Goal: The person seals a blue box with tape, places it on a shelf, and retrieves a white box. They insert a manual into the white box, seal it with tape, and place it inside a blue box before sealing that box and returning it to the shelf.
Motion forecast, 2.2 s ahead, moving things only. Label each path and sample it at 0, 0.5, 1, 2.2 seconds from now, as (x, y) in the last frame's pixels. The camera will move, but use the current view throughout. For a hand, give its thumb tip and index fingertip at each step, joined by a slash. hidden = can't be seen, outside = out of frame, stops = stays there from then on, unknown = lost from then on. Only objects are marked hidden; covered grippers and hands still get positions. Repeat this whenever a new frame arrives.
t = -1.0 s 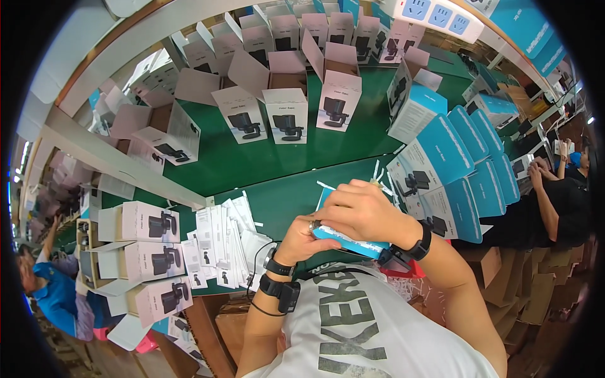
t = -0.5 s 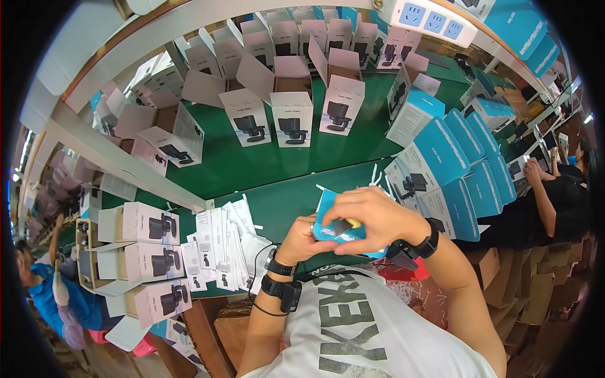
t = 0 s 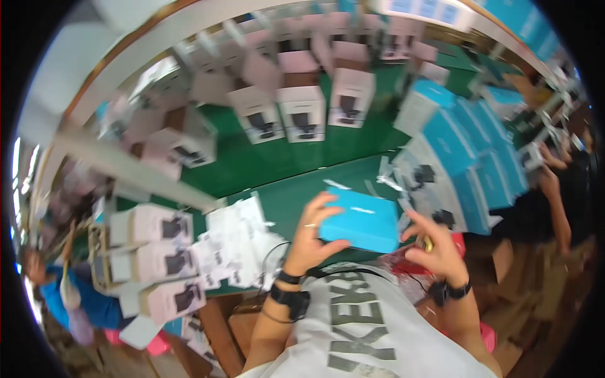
small yellow cutter tool: (427, 244) (407, 242) (377, 250) (368, 240)
left hand: (351, 243)/(339, 208) (76, 256)/(88, 249) (115, 199)/(130, 194) (440, 172)/(458, 135)
right hand: (412, 252)/(412, 221) (391, 247)/(389, 224) (363, 254)/(364, 229) (358, 248)/(361, 222)

